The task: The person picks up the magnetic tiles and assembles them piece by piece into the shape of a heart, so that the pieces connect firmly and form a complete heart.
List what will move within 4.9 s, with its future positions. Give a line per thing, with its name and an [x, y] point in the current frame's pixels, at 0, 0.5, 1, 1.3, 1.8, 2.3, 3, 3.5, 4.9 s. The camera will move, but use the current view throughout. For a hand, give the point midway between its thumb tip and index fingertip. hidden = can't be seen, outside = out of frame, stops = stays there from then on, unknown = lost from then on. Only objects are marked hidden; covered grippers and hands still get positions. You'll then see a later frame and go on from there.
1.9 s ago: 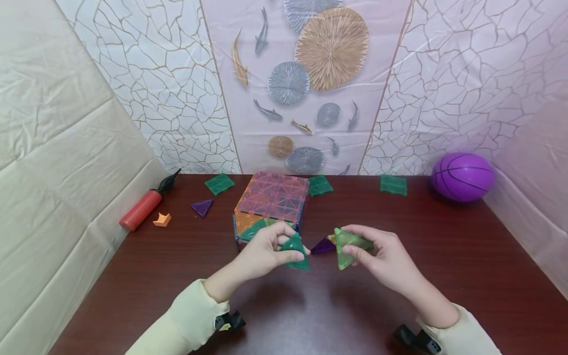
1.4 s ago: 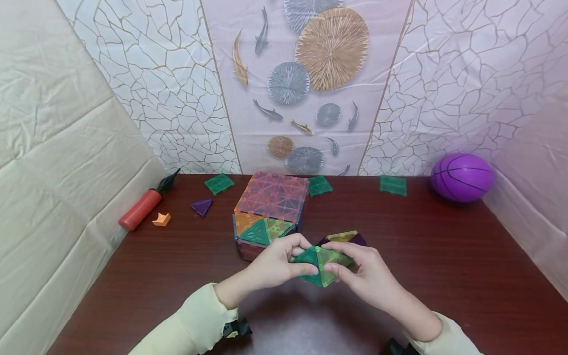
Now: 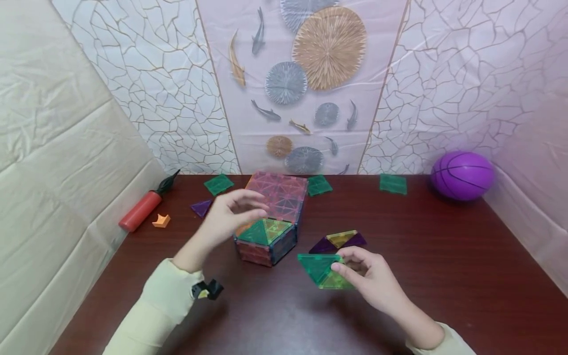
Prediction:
dark green triangle tile: [318, 266] [326, 263] [325, 262] [323, 262] [323, 261] [326, 258] [332, 248] [331, 247] [343, 267]
lime green triangle tile: [335, 280] [343, 278] [341, 275] [340, 275] [341, 275] [343, 271] [349, 262] [348, 261] [355, 269]
purple triangle tile: [201, 207] [201, 207] [203, 204] [203, 206] [200, 210] [192, 192] [249, 207] [283, 245] [330, 275]
left hand: [271, 206] [223, 190] [211, 201] [212, 204] [211, 208] [206, 191] [258, 204] [295, 237] [340, 270]
right hand: [338, 262] [346, 260] [345, 258] [344, 257] [344, 256] [347, 253] [355, 244] [354, 244] [359, 262]

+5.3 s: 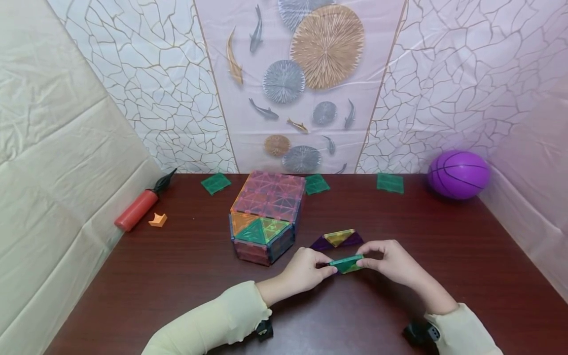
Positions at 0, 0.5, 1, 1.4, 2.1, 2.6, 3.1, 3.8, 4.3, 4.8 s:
green square tile: [390, 182] [390, 182] [390, 182] [390, 182] [386, 185] [387, 210] [386, 215] [385, 216] [393, 221] [381, 240]
right hand: [360, 260] [362, 251] [387, 193] [391, 190] [395, 190] [398, 215] [396, 207] [390, 207] [400, 213] [383, 237]

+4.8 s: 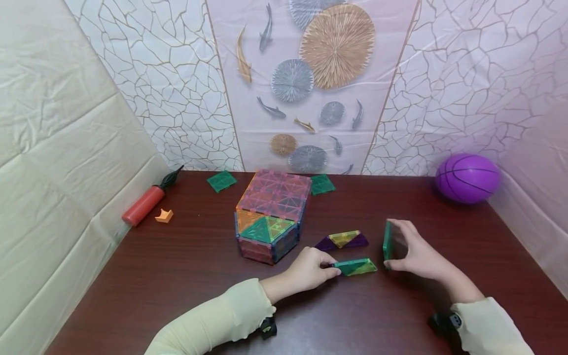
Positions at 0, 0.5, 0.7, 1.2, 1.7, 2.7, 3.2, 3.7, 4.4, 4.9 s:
green square tile: [388, 243] [378, 251] [377, 252] stops
green square tile: [222, 180] [222, 180] [222, 180] [222, 180] [222, 180] [222, 180] [222, 180] [222, 180] [224, 182] [225, 202]
right hand: [389, 240] [380, 250] [379, 251] [378, 251] [377, 250] [376, 252] stops

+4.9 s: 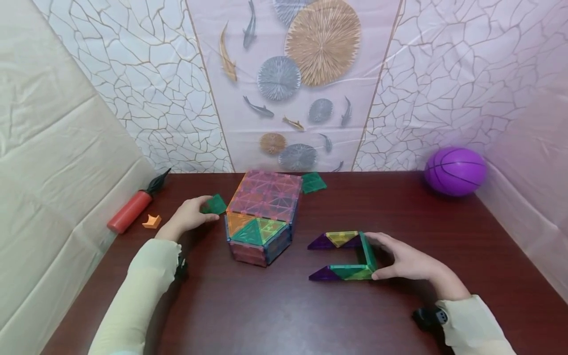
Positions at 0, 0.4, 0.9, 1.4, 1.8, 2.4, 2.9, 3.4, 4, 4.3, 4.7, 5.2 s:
dark green triangle tile: [346, 271] [346, 271] [346, 271] [346, 271] [346, 271] [346, 271] [346, 271] [346, 271] [346, 271] [354, 273] [361, 268] [383, 261]
lime green triangle tile: [361, 274] [361, 274] [361, 274] [361, 274] [361, 274] [361, 274] [361, 274] [361, 274] [361, 274] [368, 273] [378, 270] [399, 266]
purple triangle tile: [325, 275] [325, 275] [325, 275] [325, 275] [325, 275] [325, 275] [325, 275] [325, 275] [325, 275] [332, 272] [340, 266] [361, 259]
green square tile: [368, 252] [368, 252] [368, 253] [369, 253] [369, 254] [369, 254] [369, 255] [370, 255] [370, 255] [377, 253] [387, 250] [411, 249]
green square tile: [214, 205] [214, 206] [206, 194] [251, 184] [300, 206] [337, 229] [347, 241] [350, 248] [351, 249] [358, 248] [365, 244] [388, 239]
purple and yellow tile trapezoid: [339, 240] [339, 240] [339, 240] [339, 240] [339, 240] [339, 240] hidden hidden hidden hidden [340, 236] [360, 230]
left hand: [223, 205] [223, 202] [215, 191] [260, 183] [307, 207] [344, 229] [355, 240] [359, 250] [359, 249] [367, 247] [363, 213] [336, 189]
right hand: [371, 252] [371, 252] [371, 252] [371, 252] [371, 253] [370, 253] [370, 253] [370, 253] [371, 253] [377, 252] [388, 250] [412, 247]

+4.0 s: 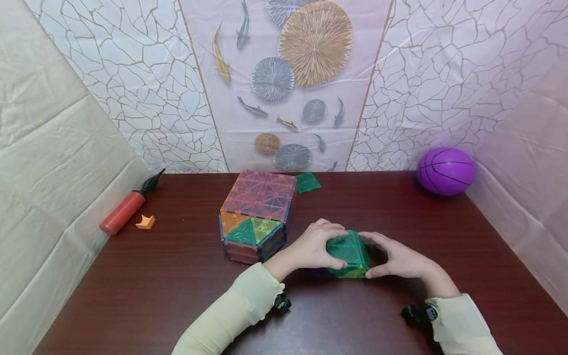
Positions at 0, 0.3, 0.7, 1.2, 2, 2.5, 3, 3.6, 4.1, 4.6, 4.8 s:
dark green triangle tile: [341, 273] [347, 271] [354, 266] [376, 259] [378, 258] [378, 258] [378, 258] [378, 258] [378, 258] [375, 251] [372, 250]
lime green triangle tile: [355, 273] [361, 271] [370, 268] [391, 264] [394, 263] [394, 263] [394, 263] [394, 263] [394, 263] [388, 255] [386, 253]
purple triangle tile: [319, 273] [326, 271] [334, 265] [354, 257] [359, 256] [359, 256] [359, 256] [359, 256] [359, 256] [358, 250] [356, 249]
green square tile: [363, 253] [370, 251] [379, 248] [403, 247] [406, 247] [406, 247] [407, 247] [406, 247] [404, 247] [402, 237] [399, 235]
green square tile: [344, 248] [351, 246] [358, 242] [381, 237] [384, 236] [384, 236] [384, 236] [384, 236] [384, 236] [379, 230] [376, 229]
green square tile: [307, 182] [307, 182] [307, 182] [307, 181] [324, 207] [328, 210] [339, 216] [354, 234] [352, 236] [350, 229] [348, 228]
purple and yellow tile trapezoid: hidden hidden [334, 235] [353, 229] [356, 228] [356, 228] [356, 228] hidden hidden hidden hidden
left hand: [352, 248] [359, 245] [356, 212] [330, 189] [336, 212] [336, 209] [348, 213] [365, 230] [362, 232] [361, 227] [359, 227]
right hand: [364, 252] [370, 250] [381, 249] [404, 245] [408, 245] [408, 245] [409, 245] [408, 245] [406, 245] [402, 237] [401, 235]

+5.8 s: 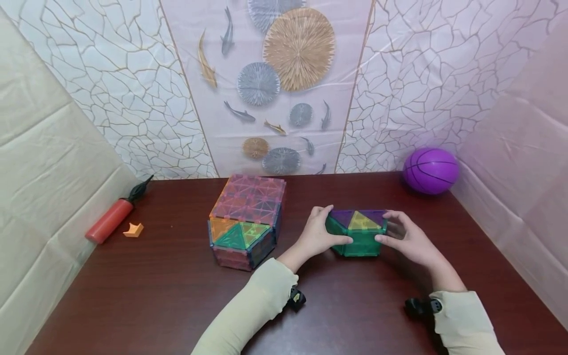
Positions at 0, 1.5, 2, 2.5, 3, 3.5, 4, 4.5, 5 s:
green square tile: [362, 244] [354, 229] [337, 223] [320, 219] [315, 216] [309, 208] hidden hidden hidden
green square tile: [336, 235] [326, 237] [313, 237] [296, 236] [291, 236] [291, 233] [297, 229] [315, 208] [316, 206]
purple and yellow tile trapezoid: [359, 220] [343, 214] [325, 211] [307, 209] [301, 207] [295, 203] [298, 200] [301, 192] [301, 192]
large multicolored magnetic tile box: [247, 217] [247, 217] [247, 217] [247, 217] [248, 216] [249, 216] [253, 218] [270, 226] [272, 225]
left hand: [348, 219] [226, 198] [229, 198] [229, 199] [230, 198] [229, 198] [232, 204] [250, 230] [226, 199]
right hand: [384, 225] [357, 217] [338, 213] [319, 210] [314, 209] [309, 204] [314, 205] [323, 195] [333, 210]

